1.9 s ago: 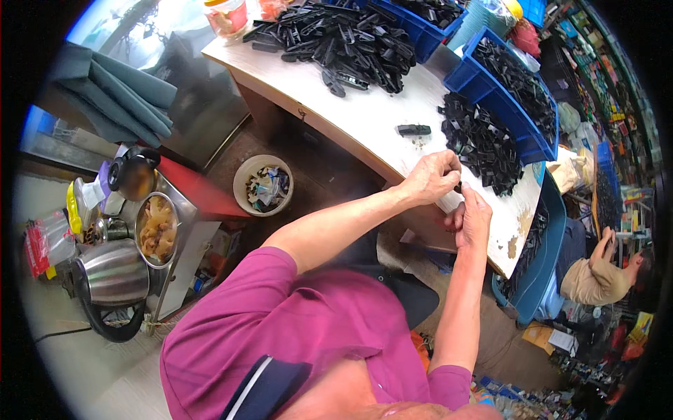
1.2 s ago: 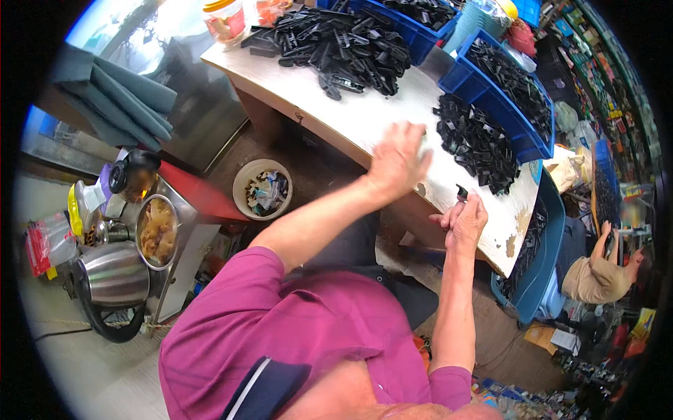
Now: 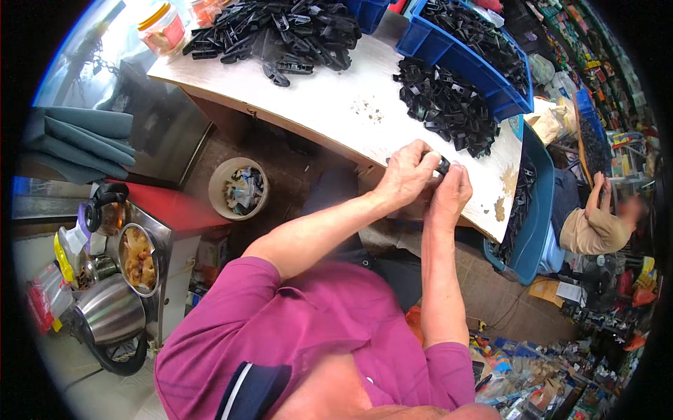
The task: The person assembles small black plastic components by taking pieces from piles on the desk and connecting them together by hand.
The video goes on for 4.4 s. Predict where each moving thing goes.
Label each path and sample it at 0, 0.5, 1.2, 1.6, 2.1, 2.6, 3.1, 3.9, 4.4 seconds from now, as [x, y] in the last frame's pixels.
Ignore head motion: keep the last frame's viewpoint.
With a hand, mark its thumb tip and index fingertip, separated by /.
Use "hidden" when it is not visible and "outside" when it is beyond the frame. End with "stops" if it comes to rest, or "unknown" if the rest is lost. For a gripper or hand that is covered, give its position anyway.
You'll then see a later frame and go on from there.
long black plastic clip body: [437, 164] [466, 165] hidden hidden hidden hidden hidden hidden hidden
small black plastic lever: [445, 165] [472, 170] hidden hidden hidden hidden hidden hidden hidden
left hand: [435, 157]/[430, 160] [409, 113]/[403, 112] [406, 116]/[407, 112] [409, 120]/[413, 116] [411, 124]/[418, 119] [414, 124]/[414, 122] [418, 127]/[418, 122] [425, 128]/[429, 118] [430, 136]/[433, 127]
right hand: [456, 164]/[443, 172] [485, 171]/[470, 176] [491, 169]/[482, 175] [452, 145]/[446, 155] [438, 132]/[436, 143] [436, 130]/[433, 140] [435, 130]/[432, 138] [442, 128]/[438, 139] [445, 125]/[437, 141]

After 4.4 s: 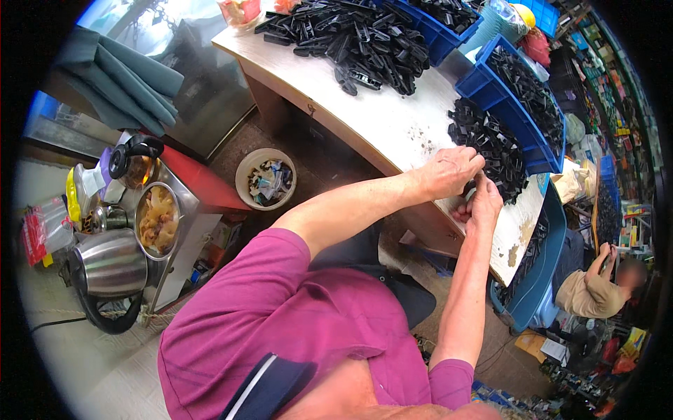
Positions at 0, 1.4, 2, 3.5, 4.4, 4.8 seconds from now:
long black plastic clip body: [346, 83] [409, 123] [453, 175] [475, 197] [470, 189] [478, 196]
small black plastic lever: [478, 176] [485, 191] [484, 192] [480, 199] [478, 193] [484, 194]
left hand: [469, 175]/[474, 168] [402, 128]/[411, 117] [453, 168]/[447, 166] [476, 188]/[470, 190] [468, 193]/[472, 186] [467, 191]/[472, 184]
right hand: [483, 168]/[472, 180] [495, 188]/[480, 205] [494, 194]/[478, 202] [489, 200]/[477, 206] [491, 197]/[476, 196] [495, 197]/[478, 203]

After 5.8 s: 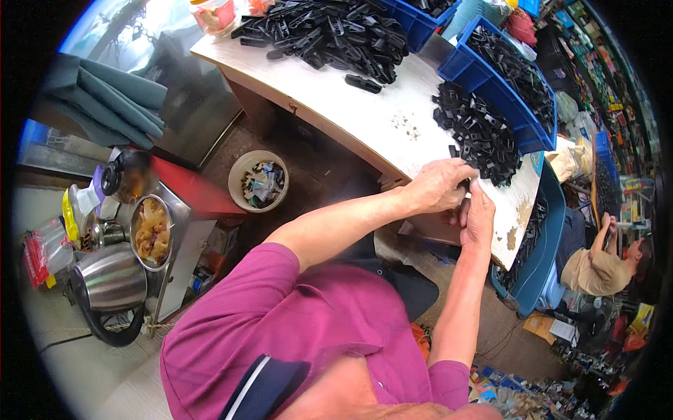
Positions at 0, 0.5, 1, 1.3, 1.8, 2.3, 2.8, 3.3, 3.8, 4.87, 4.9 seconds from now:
long black plastic clip body: [364, 84] [364, 84] [377, 93] [396, 120] [459, 183] [460, 190] [476, 191] hidden hidden hidden hidden
small black plastic lever: [467, 185] [476, 189] [474, 190] [473, 186] [469, 185] [466, 189] [481, 197] hidden hidden hidden hidden
small black plastic lever: hidden [454, 154] [454, 154] [454, 154] [454, 154] [454, 154] [457, 161] [460, 169] [462, 176] [467, 177] [467, 178]
left hand: [463, 186]/[473, 171] [386, 106]/[374, 88] [368, 104]/[369, 96] [395, 123]/[389, 115] [456, 171]/[450, 175] [455, 174]/[450, 181] [457, 164]/[460, 159] [455, 154]/[455, 149] [464, 161]/[465, 171] [400, 94]/[410, 80] [406, 105]/[414, 89]
right hand: [476, 177]/[461, 190] [488, 186]/[471, 197] [486, 187]/[471, 197] [485, 183]/[469, 193] [481, 185]/[465, 188] [475, 189]/[461, 193] [494, 197]/[481, 202] [536, 217]/[525, 219] [471, 175]/[463, 175] [479, 172]/[464, 183] [479, 172]/[464, 184]

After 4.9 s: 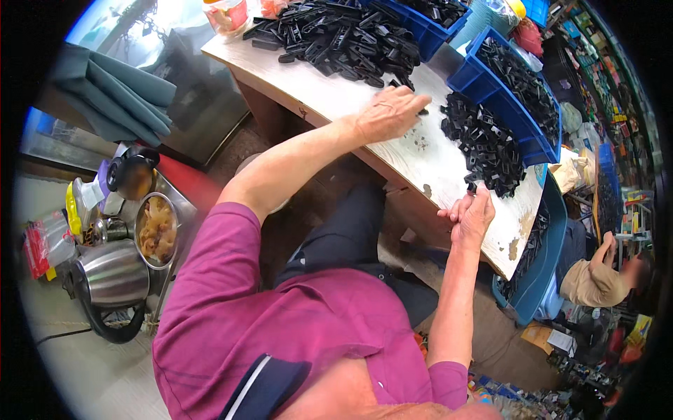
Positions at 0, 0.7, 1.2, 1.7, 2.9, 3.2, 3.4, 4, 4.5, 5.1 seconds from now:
small black plastic lever: [472, 188] [470, 188] [478, 190] [471, 191] [505, 216] hidden hidden hidden hidden hidden
long black plastic clip body: [420, 111] [411, 119] [451, 178] [464, 194] [500, 210] hidden hidden hidden hidden hidden
small black plastic lever: hidden hidden hidden hidden hidden hidden hidden [476, 178] [472, 192] [472, 192]
left hand: [413, 113]/[422, 98] [405, 126]/[403, 113] [446, 175]/[442, 170] [461, 183]/[454, 185] [473, 179]/[474, 169] [469, 180]/[479, 174] [470, 181]/[475, 176] [475, 170]/[471, 167] [470, 177]/[469, 178] [448, 144]/[448, 137]
right hand: [484, 183]/[469, 193] [483, 185]/[468, 194] [489, 189]/[472, 196] [486, 191]/[471, 197] [514, 218]/[502, 214] [549, 250]/[535, 253] [522, 222]/[514, 224] [478, 182]/[474, 182] [483, 186]/[473, 196] [483, 189]/[472, 200]

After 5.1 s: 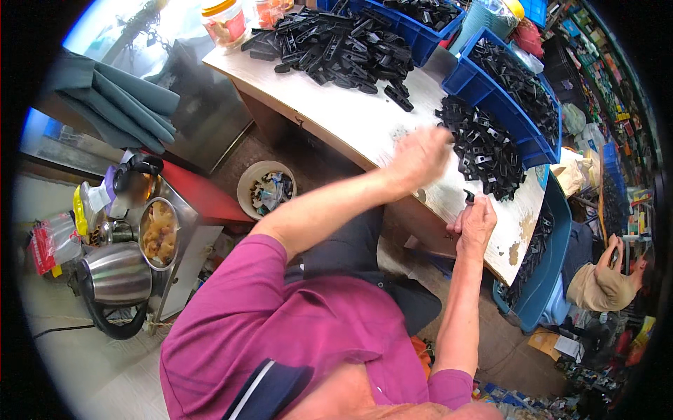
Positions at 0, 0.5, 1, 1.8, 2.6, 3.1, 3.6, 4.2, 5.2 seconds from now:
long black plastic clip body: [399, 99] [415, 108] [436, 137] [470, 202] [535, 237] hidden hidden hidden hidden
long black plastic clip body: hidden hidden hidden hidden [368, 87] [368, 87] [368, 87] [377, 93] [427, 150]
left hand: [444, 148]/[444, 141] [408, 105]/[403, 104] [426, 143]/[422, 135] [469, 190]/[465, 198] [463, 167]/[464, 162] [465, 163]/[463, 159] [466, 173]/[467, 173] [395, 121]/[389, 109] [421, 151]/[418, 141]
right hand: [481, 193]/[470, 204] [487, 195]/[471, 204] [489, 196]/[474, 205] [490, 202]/[476, 208] [550, 243]/[536, 244] [496, 193]/[489, 197] [480, 181]/[468, 189] [487, 191]/[474, 200] [487, 190]/[473, 200]

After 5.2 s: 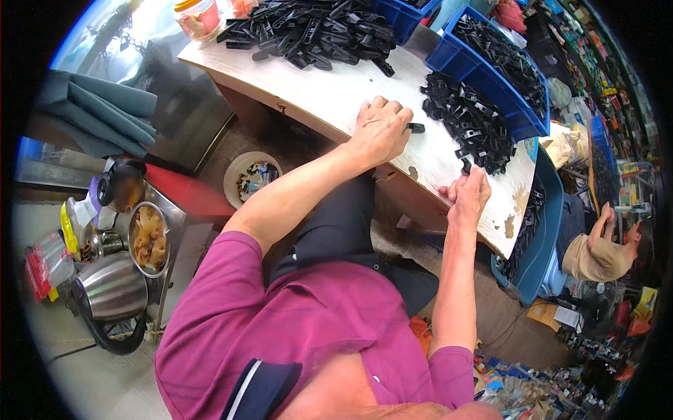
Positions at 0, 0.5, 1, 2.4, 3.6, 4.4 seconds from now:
long black plastic clip body: [413, 127] [456, 170] [456, 175] hidden hidden hidden
long black plastic clip body: hidden hidden hidden hidden [372, 71] [382, 105]
left hand: [408, 129]/[404, 119] [452, 160]/[445, 161] [453, 159]/[447, 163] [428, 119]/[427, 113] [359, 75]/[373, 64] [376, 110]/[378, 101]
right hand: [478, 165]/[464, 175] [481, 169]/[467, 179] [477, 174]/[465, 181] [509, 175]/[503, 181] [471, 156]/[464, 170] [471, 156]/[461, 165]

